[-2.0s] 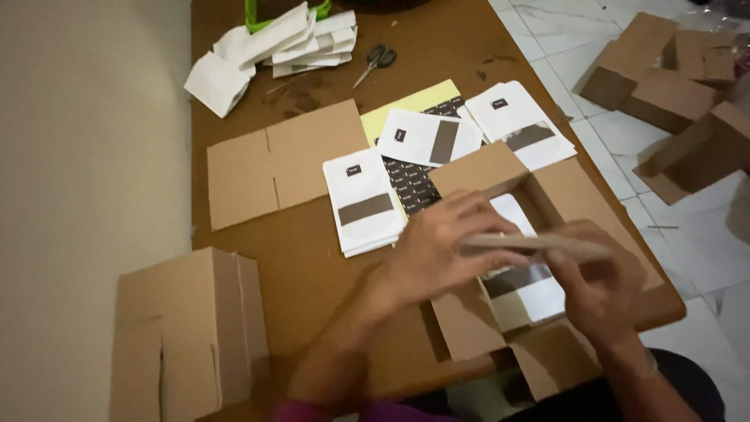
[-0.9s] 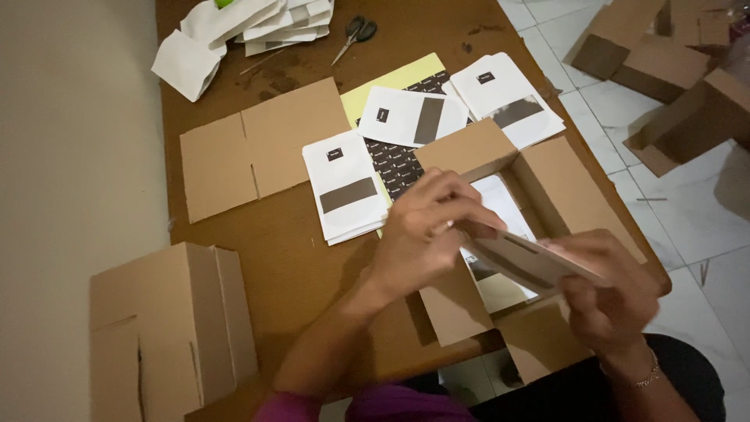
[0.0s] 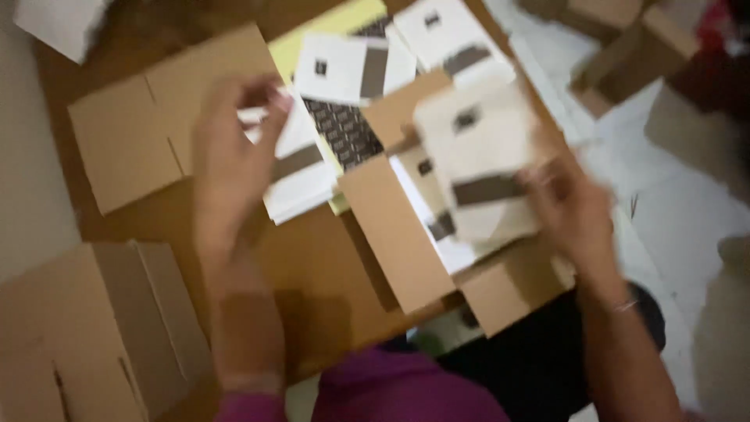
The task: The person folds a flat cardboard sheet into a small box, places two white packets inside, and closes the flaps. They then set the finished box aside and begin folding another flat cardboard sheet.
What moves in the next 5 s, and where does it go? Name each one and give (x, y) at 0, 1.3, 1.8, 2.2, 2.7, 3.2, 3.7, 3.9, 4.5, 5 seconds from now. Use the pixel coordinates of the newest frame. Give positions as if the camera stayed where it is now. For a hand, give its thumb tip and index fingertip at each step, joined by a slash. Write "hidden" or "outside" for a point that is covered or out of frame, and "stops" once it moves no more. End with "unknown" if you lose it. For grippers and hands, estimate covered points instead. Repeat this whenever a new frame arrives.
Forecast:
white packet with black label: (478, 162) (437, 209) (458, 169) stops
white packet with black label: (293, 158) (289, 154) (268, 143) (209, 59) (450, 185) (481, 191) (471, 221) (468, 225) (459, 235) (461, 237)
left hand: (287, 105)/(275, 84) (281, 134)/(219, 110) (244, 115)/(199, 100) (218, 89)/(192, 91) (435, 167)/(419, 136) (469, 209)/(446, 214) (463, 209)/(432, 231) (465, 218)/(430, 229) (474, 211)/(474, 199) (484, 210)/(480, 203)
right hand: (525, 172)/(539, 155) (471, 207)/(482, 174) (474, 205)/(477, 173) (471, 203)/(471, 177) (458, 240)/(459, 229) (476, 211)/(473, 217) (493, 210)/(493, 218) (492, 208)/(500, 198) (510, 198)/(513, 200) (514, 210)/(509, 211)

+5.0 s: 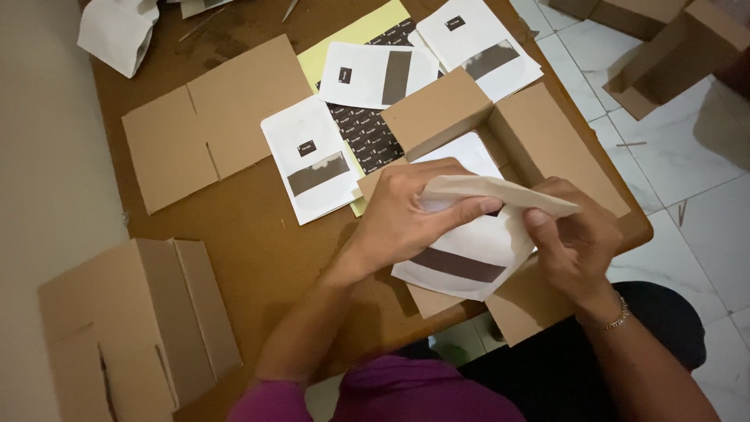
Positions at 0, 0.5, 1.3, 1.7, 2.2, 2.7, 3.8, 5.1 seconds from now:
small cardboard box: (492, 188) (492, 188) (492, 188) (492, 188) (492, 188) (492, 188) (470, 200) (483, 196)
white packet with black label: (475, 232) (473, 230) (477, 170) (506, 110) (467, 200) (457, 200) stops
left hand: (497, 204)/(494, 197) (490, 205)/(484, 191) (417, 160)/(429, 152) (325, 94)/(326, 61) (304, 100)/(314, 77) (332, 182)/(379, 138) (405, 152)/(411, 144) (379, 133)/(403, 162)
right hand: (534, 207)/(529, 208) (540, 219)/(535, 209) (506, 221)/(509, 199) (543, 165)/(547, 152) (503, 216)/(509, 165) (593, 164)/(599, 134) (527, 218)/(503, 194) (586, 283)/(567, 208)

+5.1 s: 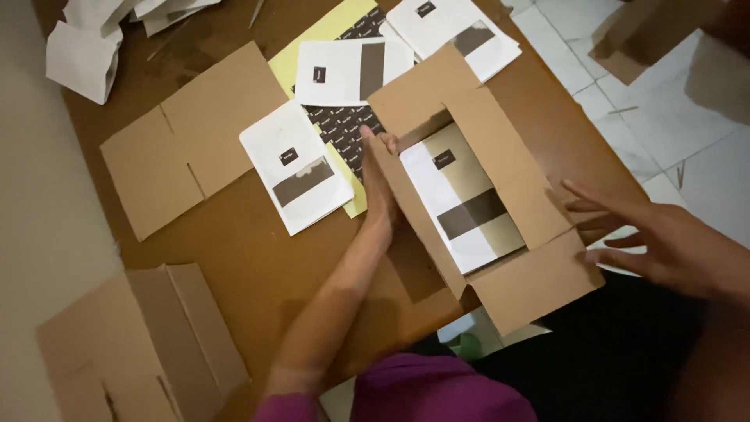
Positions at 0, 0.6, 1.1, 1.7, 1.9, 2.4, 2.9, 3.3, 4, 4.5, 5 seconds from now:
small cardboard box: (471, 193) (459, 194) (460, 183) (465, 189) (469, 193) (463, 194) (473, 190) (478, 193) (468, 190) (475, 187) (476, 170)
left hand: (362, 136)/(390, 162) (356, 144)/(392, 163) (398, 136)/(408, 132) (421, 147)/(374, 114) (425, 144)/(417, 130) (425, 146)/(425, 126) (416, 164)/(430, 161) (461, 195)/(466, 170) (425, 158)/(392, 142) (438, 171)/(401, 154) (361, 162)/(381, 127)
right hand: (590, 265)/(562, 190) (568, 243)/(543, 220) (521, 205)/(496, 174) (478, 178)/(472, 140) (455, 170)/(460, 121) (465, 137)/(477, 103) (525, 108)/(510, 83) (467, 136)/(460, 115) (458, 157)/(451, 126) (505, 149)/(504, 156) (521, 220)/(559, 164)

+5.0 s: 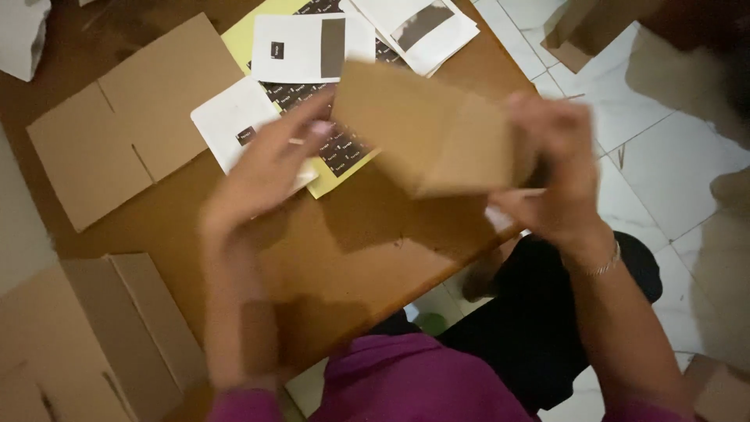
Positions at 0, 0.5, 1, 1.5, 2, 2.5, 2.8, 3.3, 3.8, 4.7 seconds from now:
small cardboard box: (436, 131) (416, 178) (415, 176) (416, 175) (419, 175) (417, 178) (422, 176) (414, 174) (408, 170) (214, 228)
left hand: (320, 126)/(341, 92) (363, 139)/(357, 108) (412, 156)/(390, 124) (412, 153)/(393, 123) (411, 147)/(395, 124) (408, 144)/(395, 124) (403, 136)/(393, 114) (364, 188)/(322, 160) (339, 183)/(298, 152) (87, 297)/(26, 280)
right hand: (481, 183)/(514, 122) (471, 203)/(475, 138) (457, 233)/(486, 132) (462, 234)/(485, 137) (459, 231)/(470, 142) (458, 232)/(471, 144) (455, 227)/(472, 141) (473, 138)/(476, 127) (489, 131)/(487, 100) (435, 149)/(407, 105)

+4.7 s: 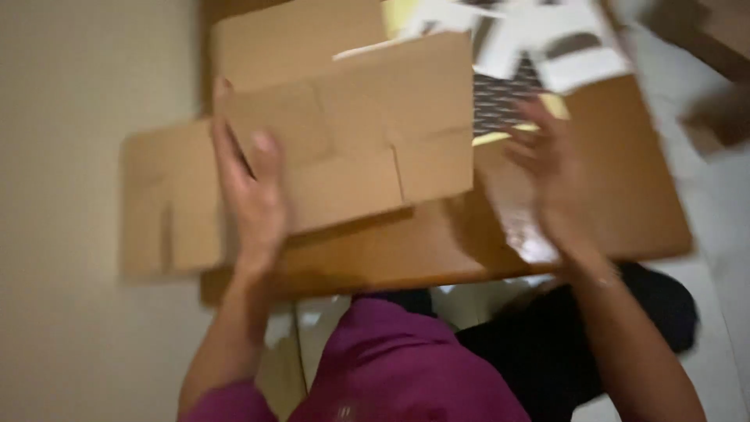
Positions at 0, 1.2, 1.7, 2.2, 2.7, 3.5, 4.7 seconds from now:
small cardboard box: (349, 131) (141, 208) (139, 201) (148, 190) (155, 194) stops
left hand: (261, 132)/(217, 110) (95, 313)/(81, 319) (199, 243)/(136, 254) (222, 224)/(145, 259) (220, 227)/(158, 261) (230, 231)/(124, 280) (253, 248)/(171, 285)
right hand: (557, 140)/(543, 100) (473, 179)/(450, 163) (469, 182)/(448, 168) (339, 196)/(337, 167) (192, 87)/(195, 121) (200, 104)/(191, 130) (206, 112)/(203, 129)

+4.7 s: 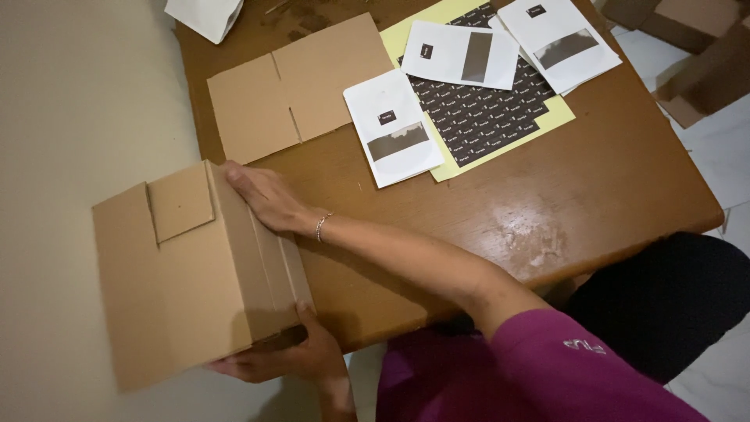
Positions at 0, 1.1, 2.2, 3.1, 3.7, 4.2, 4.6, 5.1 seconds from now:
small cardboard box: (182, 272) (203, 238) stops
stack of white packets: (393, 128) (393, 128) (426, 105) (578, 78) (578, 75) (582, 75) (569, 77) (594, 60)
flat cardboard sheet: (293, 88) (293, 88) (293, 88) (314, 91) (313, 104) (296, 107) (313, 64) (313, 86)
left hand: (299, 301)/(230, 363) (390, 304)/(368, 291) (442, 108)/(412, 100) (391, 112)/(363, 84) (365, 87)/(365, 95) (321, 137)/(340, 105) (316, 117)/(324, 59) (351, 85)/(349, 100)
right hand: (235, 171)/(224, 188) (322, 141)/(305, 119) (537, 135)/(532, 110) (607, 68)/(624, 45) (602, 70)/(623, 44) (602, 73)/(622, 50) (593, 72)/(617, 44) (570, 88)/(588, 49)

